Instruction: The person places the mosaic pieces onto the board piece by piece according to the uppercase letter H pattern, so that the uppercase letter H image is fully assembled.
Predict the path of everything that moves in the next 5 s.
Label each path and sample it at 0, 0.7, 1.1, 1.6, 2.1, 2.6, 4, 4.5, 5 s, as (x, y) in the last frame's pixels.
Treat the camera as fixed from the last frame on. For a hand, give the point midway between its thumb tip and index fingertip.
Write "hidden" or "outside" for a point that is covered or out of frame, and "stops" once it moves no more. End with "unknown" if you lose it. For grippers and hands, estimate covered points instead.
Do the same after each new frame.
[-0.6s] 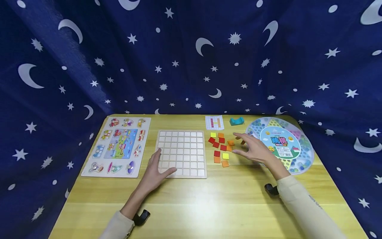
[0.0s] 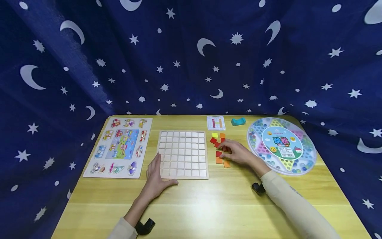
red square mosaic tile: (218, 154) (219, 154) (219, 154) (218, 153) (218, 153) (215, 153) (176, 138) stops
right hand: (223, 154) (223, 156) (223, 157) (224, 157) (223, 156) (219, 156) (179, 140) stops

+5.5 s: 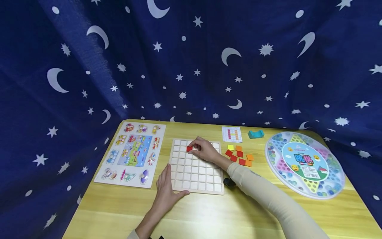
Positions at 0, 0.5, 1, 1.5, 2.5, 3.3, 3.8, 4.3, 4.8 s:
right hand: (192, 151) (193, 151) (193, 151) (200, 150) (238, 158) stops

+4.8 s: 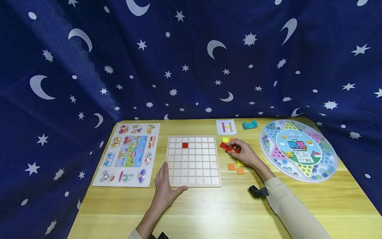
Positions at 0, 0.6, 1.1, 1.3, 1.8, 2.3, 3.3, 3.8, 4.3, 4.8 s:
red square mosaic tile: (228, 149) (228, 149) (227, 148) (225, 148) (212, 146) (193, 147) (185, 150) stops
right hand: (232, 150) (232, 150) (231, 150) (229, 149) (216, 147) (196, 148) (188, 150) stops

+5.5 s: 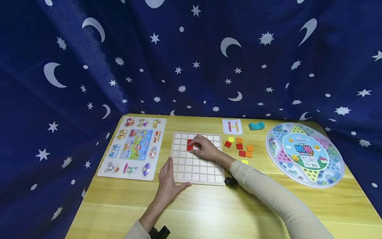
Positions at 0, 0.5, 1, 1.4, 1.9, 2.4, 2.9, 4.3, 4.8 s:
red square mosaic tile: (227, 144) (227, 144) (227, 144) (228, 144) (228, 144) (229, 143) (229, 144) (201, 148) (189, 154)
right hand: (193, 150) (193, 150) (193, 150) (212, 146) (231, 146) (232, 146) (232, 146) (203, 150) (191, 157)

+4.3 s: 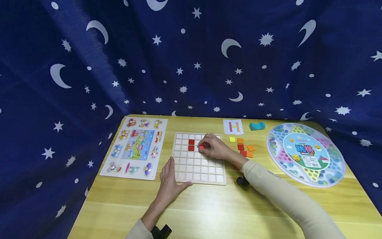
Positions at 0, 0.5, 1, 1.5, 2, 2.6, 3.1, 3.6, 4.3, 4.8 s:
red square mosaic tile: (202, 148) (190, 154) stops
right hand: (204, 150) (192, 156) (192, 156) (192, 156) (192, 156) (200, 153) (228, 149) (246, 151) stops

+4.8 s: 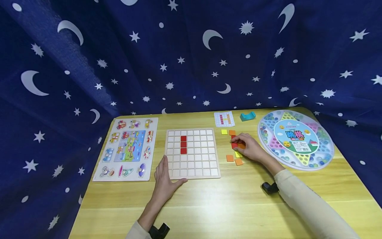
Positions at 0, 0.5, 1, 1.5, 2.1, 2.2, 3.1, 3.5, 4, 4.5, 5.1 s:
red square mosaic tile: (235, 145) (234, 145) (233, 144) (232, 143) (231, 143) (229, 143) (208, 146) (191, 155) (183, 158) stops
right hand: (237, 146) (237, 146) (236, 145) (236, 143) (234, 144) (233, 144) (211, 148) (193, 157) (186, 159) stops

